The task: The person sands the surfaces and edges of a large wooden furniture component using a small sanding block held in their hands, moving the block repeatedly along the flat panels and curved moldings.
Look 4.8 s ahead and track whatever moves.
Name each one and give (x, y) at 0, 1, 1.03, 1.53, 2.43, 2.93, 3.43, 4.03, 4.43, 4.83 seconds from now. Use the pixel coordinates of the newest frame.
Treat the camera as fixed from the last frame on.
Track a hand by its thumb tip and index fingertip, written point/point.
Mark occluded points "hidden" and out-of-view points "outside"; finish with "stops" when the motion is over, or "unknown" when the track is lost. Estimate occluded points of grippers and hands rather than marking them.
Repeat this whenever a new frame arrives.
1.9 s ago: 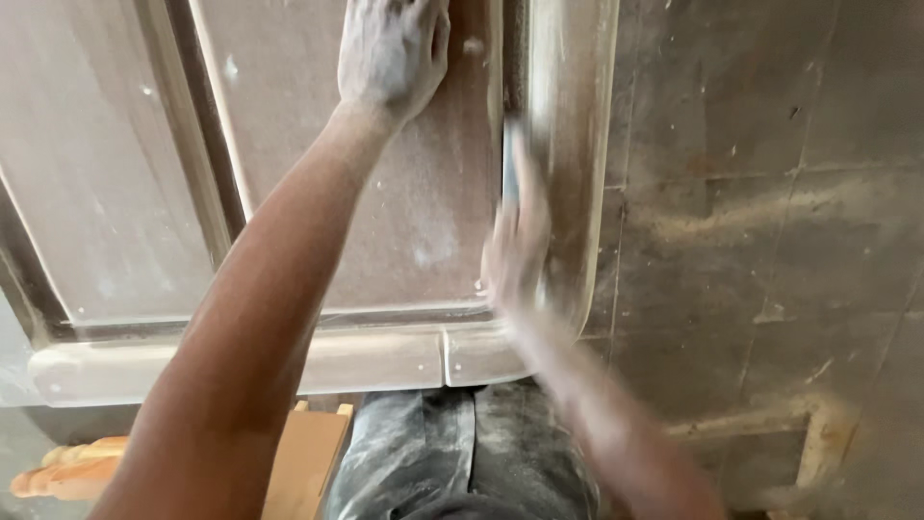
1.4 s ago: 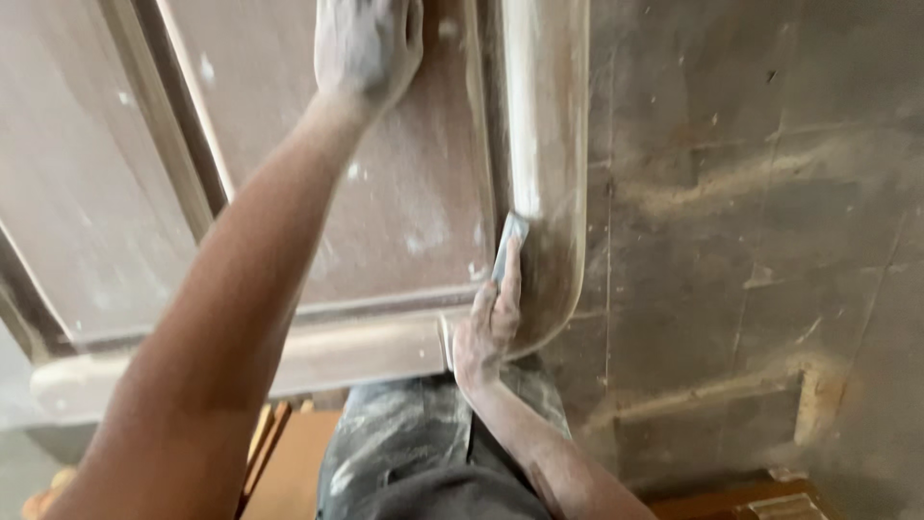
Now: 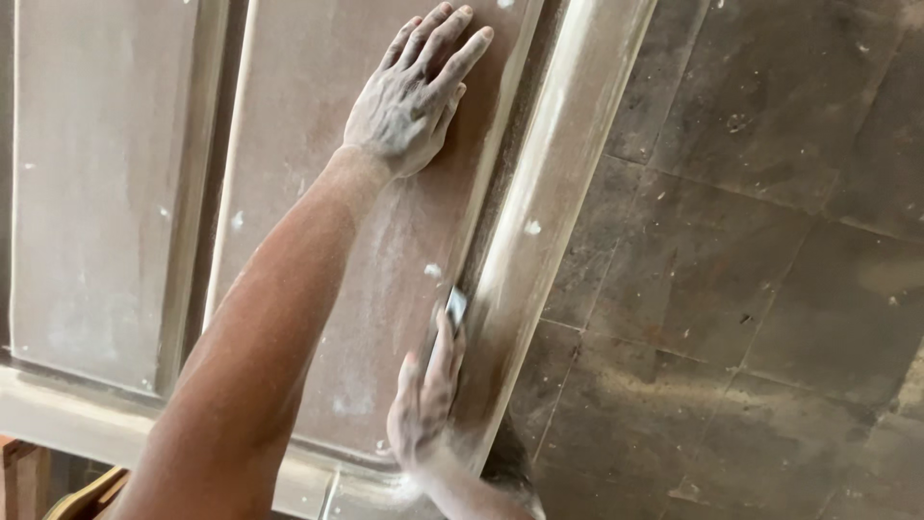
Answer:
small grey-blue sanding block: (452, 315) outside outside (514, 44) (451, 138) (492, 73) (535, 4) outside outside outside
left hand: (457, 83)/(484, 27) outside outside outside outside outside unknown
right hand: (475, 267)/(497, 223) outside (523, 3)/outside outside (414, 141)/(466, 88) outside (483, 30)/outside outside outside outside

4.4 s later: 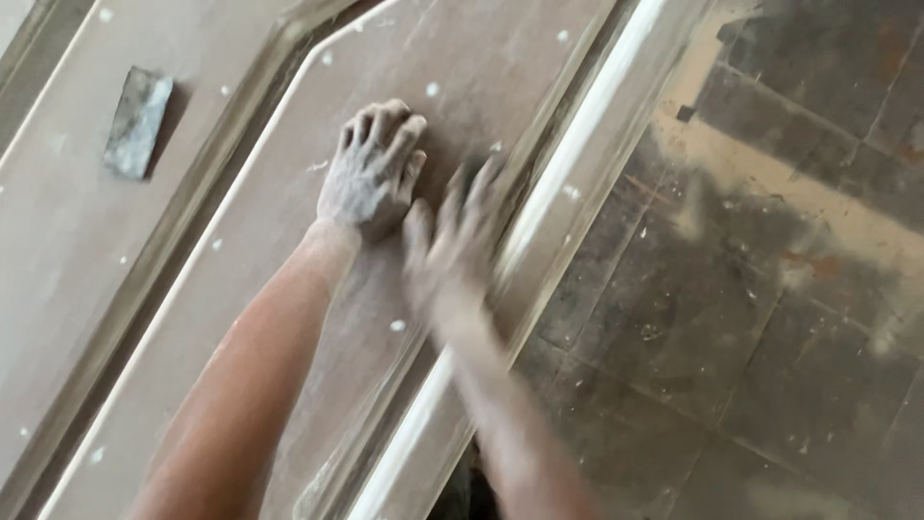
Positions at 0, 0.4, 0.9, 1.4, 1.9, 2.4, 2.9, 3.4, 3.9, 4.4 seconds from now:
small grey-blue sanding block: (469, 185) outside outside (573, 65) (572, 59) outside outside outside outside outside
left hand: (420, 154)/(419, 118) (414, 110)/(414, 63) outside outside outside outside outside outside outside outside
right hand: (413, 189)/(473, 144) outside outside (548, 69)/(562, 65) (537, 38)/(582, 42) outside outside outside outside outside

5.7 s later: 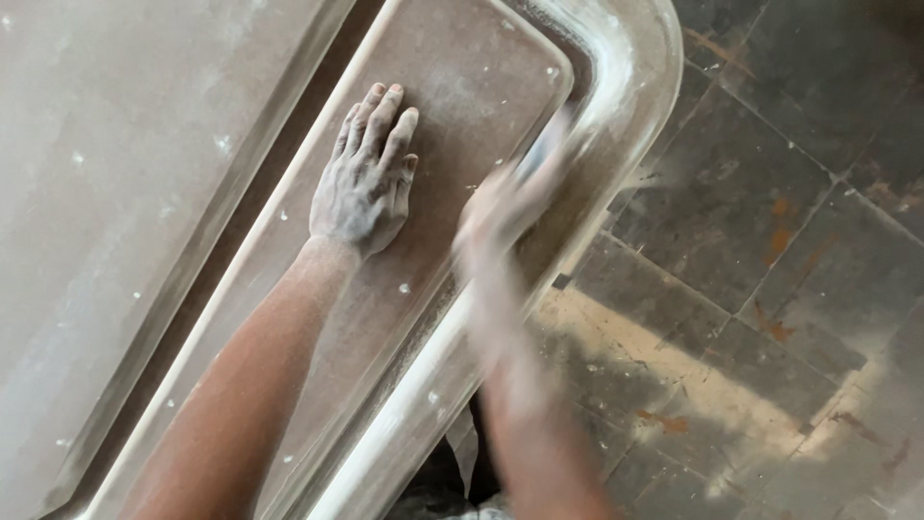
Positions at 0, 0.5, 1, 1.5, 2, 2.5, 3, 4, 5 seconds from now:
small grey-blue sanding block: (540, 150) (581, 79) (564, 74) (335, 381) (573, 82) (537, 24) outside outside (351, 91)
left hand: (410, 158)/(413, 112) (407, 160)/(412, 118) (389, 159)/(394, 120) (380, 143)/(349, 96) (396, 98)/(387, 59) (418, 24)/outside (413, 30)/outside (372, 33)/outside (245, 247)/(237, 242)
right hand: (522, 164)/(559, 132) (549, 112)/(580, 60) (491, 88)/(554, 65) (263, 412)/(324, 354) (533, 103)/(553, 54) (576, 54)/(527, 18) (518, 8)/outside (476, 24)/outside (358, 74)/(343, 89)

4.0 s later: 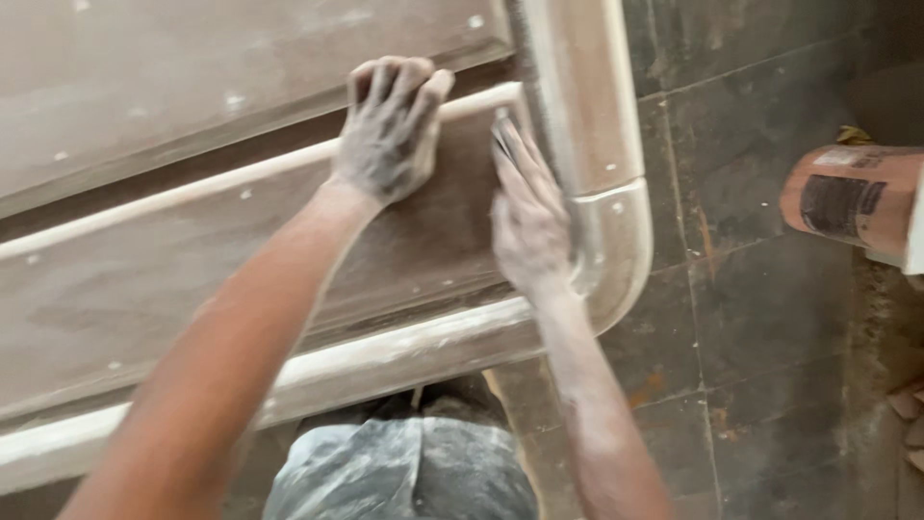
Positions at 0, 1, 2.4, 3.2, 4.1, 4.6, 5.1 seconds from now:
small grey-blue sanding block: (504, 139) (385, 136) (469, 114) (442, 118) (227, 190) outside outside
left hand: (432, 118)/(446, 77) (198, 193)/(193, 181) (196, 203)/(190, 186) (189, 201)/(186, 185) (62, 231)/(55, 211) outside outside
right hand: (510, 188)/(497, 135) (399, 133)/(380, 128) (506, 86)/(514, 87) (486, 82)/(468, 91) (270, 175)/(248, 166) (24, 248)/(12, 238) outside

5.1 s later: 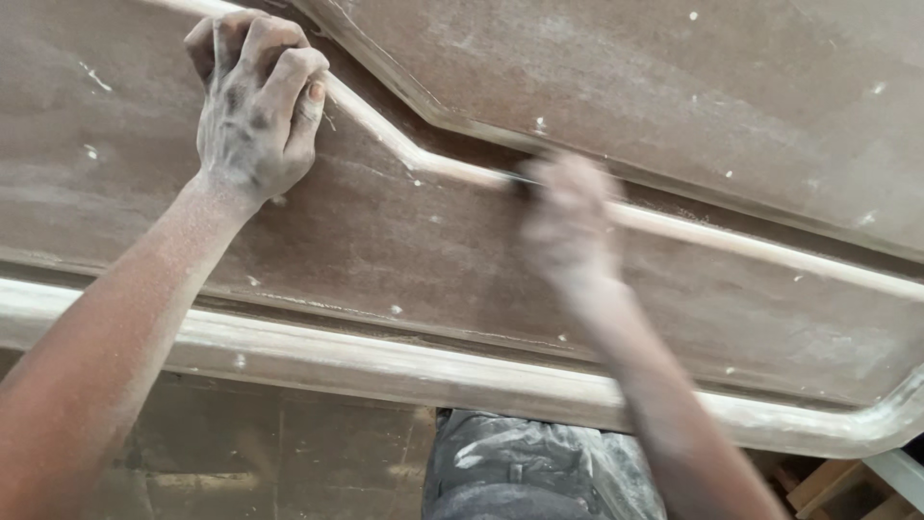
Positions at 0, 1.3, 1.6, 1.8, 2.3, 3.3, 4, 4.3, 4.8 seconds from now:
small grey-blue sanding block: (528, 179) (432, 155) (711, 226) (771, 218) (431, 129) (718, 197) (671, 161) (810, 211) (525, 115)
left hand: (318, 84)/(318, 80) (296, 81)/(306, 81) (293, 83)/(304, 77) (312, 95)/(315, 75) (442, 188)/(415, 145) (442, 162)/(415, 144) (440, 167)/(413, 140) (438, 160)/(417, 132) (471, 178)/(464, 153)
right hand: (577, 168)/(557, 178) (490, 167)/(458, 129) (706, 246)/(716, 218) (756, 220)/(793, 222) (448, 123)/(461, 104) (686, 197)/(708, 131) (666, 187)/(680, 110) (781, 220)/(818, 159) (533, 141)/(534, 67)

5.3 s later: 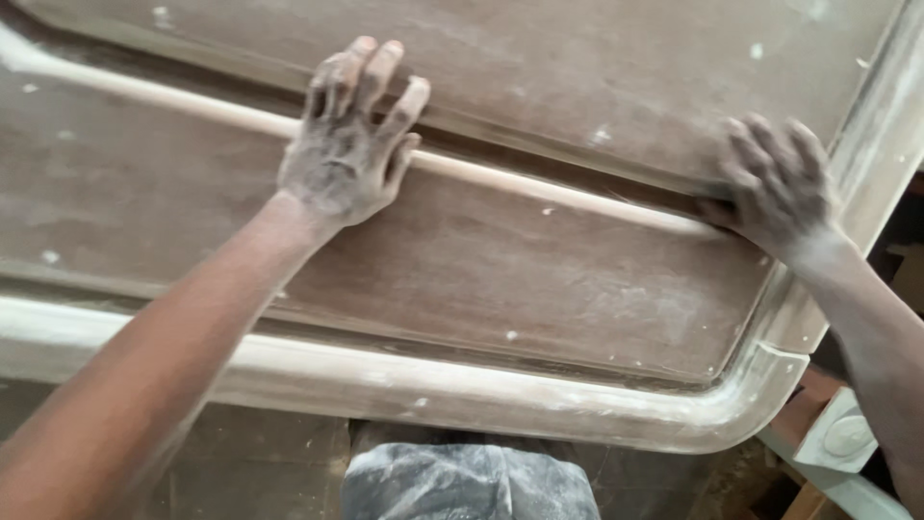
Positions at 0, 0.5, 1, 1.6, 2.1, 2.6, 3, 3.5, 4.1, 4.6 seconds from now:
small grey-blue sanding block: (718, 195) (747, 226) (779, 216) (830, 210) (742, 224) (784, 226) (758, 228) (724, 217) (729, 215) (732, 223)
left hand: (415, 133)/(426, 80) (601, 132)/(628, 85) (601, 130)/(629, 83) (704, 141)/(725, 96) (713, 176)/(760, 138) (746, 247)/(784, 230) (756, 255)/(781, 238) (738, 241)/(766, 227) (748, 244)/(771, 227) (758, 238)/(780, 227)
right hand: (706, 199)/(729, 140) (773, 213)/(778, 205) (790, 212)/(815, 206) (812, 226)/(844, 204) (752, 238)/(762, 220) (871, 216)/outside (878, 216)/outside (892, 208)/(916, 196) (884, 206)/(917, 196) (884, 204)/(916, 194)

